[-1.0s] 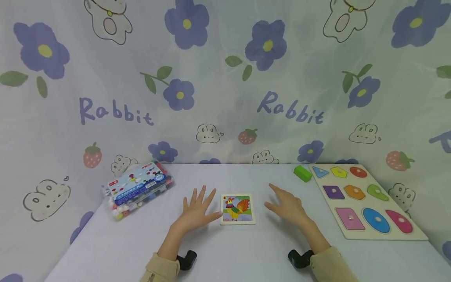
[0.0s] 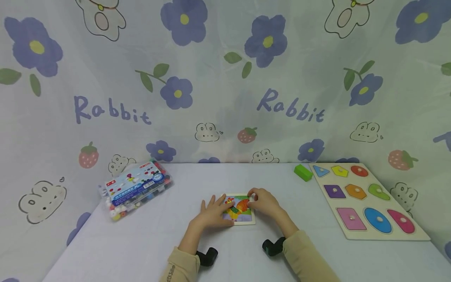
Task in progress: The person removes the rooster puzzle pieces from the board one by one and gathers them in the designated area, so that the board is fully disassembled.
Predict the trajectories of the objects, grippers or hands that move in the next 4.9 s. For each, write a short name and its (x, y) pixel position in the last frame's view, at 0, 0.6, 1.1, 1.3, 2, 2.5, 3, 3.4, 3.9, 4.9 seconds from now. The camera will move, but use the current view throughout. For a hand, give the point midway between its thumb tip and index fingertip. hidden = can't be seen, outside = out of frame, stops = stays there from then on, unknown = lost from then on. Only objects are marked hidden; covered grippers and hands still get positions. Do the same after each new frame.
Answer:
green and red puzzle piece: (245, 200) (245, 199) (246, 199) (245, 199) (268, 194) (281, 192) (294, 191) (299, 191) (303, 192) (305, 195)
right hand: (244, 203) (242, 204) (242, 203) (241, 203) (265, 192) (281, 192) (295, 191) (300, 192) (305, 193) (308, 196)

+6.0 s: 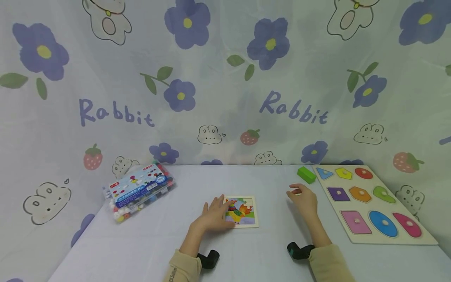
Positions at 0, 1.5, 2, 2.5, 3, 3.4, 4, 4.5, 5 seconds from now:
light blue and green puzzle piece: (240, 201) (240, 201) (240, 201) (240, 202) (239, 201) (243, 198) (261, 194) (272, 191) (282, 189)
right hand: (287, 191) (249, 197) (241, 201) (240, 207) (237, 204) (242, 199) (262, 195) (273, 191) (284, 189)

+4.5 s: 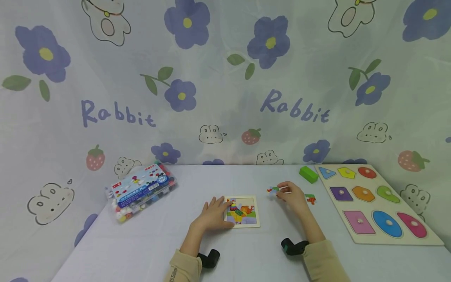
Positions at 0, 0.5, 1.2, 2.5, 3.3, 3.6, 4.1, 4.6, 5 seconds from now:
light blue and green puzzle piece: (273, 191) (283, 189) (295, 186) (297, 197) hidden hidden (299, 199) stops
right hand: (274, 191) (285, 188) (298, 185) (302, 196) (286, 190) (277, 190) (262, 191) (249, 194) (241, 198)

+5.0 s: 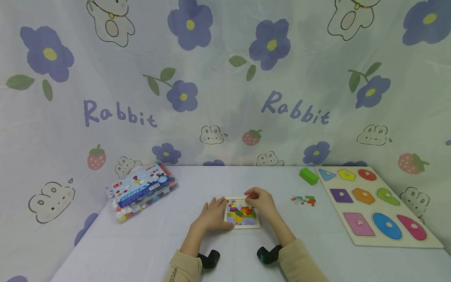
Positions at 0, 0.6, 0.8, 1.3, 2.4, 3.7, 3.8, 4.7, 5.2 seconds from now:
rooster head puzzle piece: (232, 204) (232, 204) (232, 204) (232, 204) (248, 195) (289, 188) (289, 189) (287, 197) (287, 199)
right hand: (242, 199) (234, 204) (232, 207) (230, 209) (245, 195) (289, 186) (289, 188) (288, 196) (288, 196)

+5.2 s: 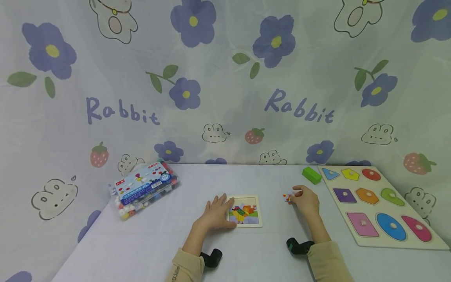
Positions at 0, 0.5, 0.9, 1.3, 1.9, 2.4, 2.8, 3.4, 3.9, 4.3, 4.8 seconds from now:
orange tail puzzle piece: (252, 209) (252, 209) (252, 209) (252, 209) (252, 209) (251, 210) (251, 209) (267, 206) (288, 207) (301, 206) (311, 207)
right hand: (291, 195) (278, 194) (264, 197) (258, 201) (251, 213) (251, 212) (252, 210) (268, 206) (290, 209) (304, 206) (315, 209)

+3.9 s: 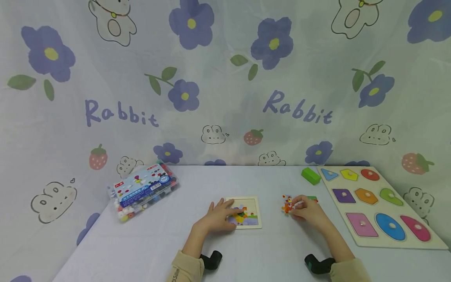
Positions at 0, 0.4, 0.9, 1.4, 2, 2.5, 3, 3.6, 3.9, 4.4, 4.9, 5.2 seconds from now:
orange tail puzzle piece: (288, 208) (300, 206) (310, 208) (315, 209) stops
right hand: (289, 210) (303, 207) (314, 210) (320, 210) (321, 211) (321, 208) (300, 201) (274, 200) (262, 203) (241, 210) (237, 214) (238, 209)

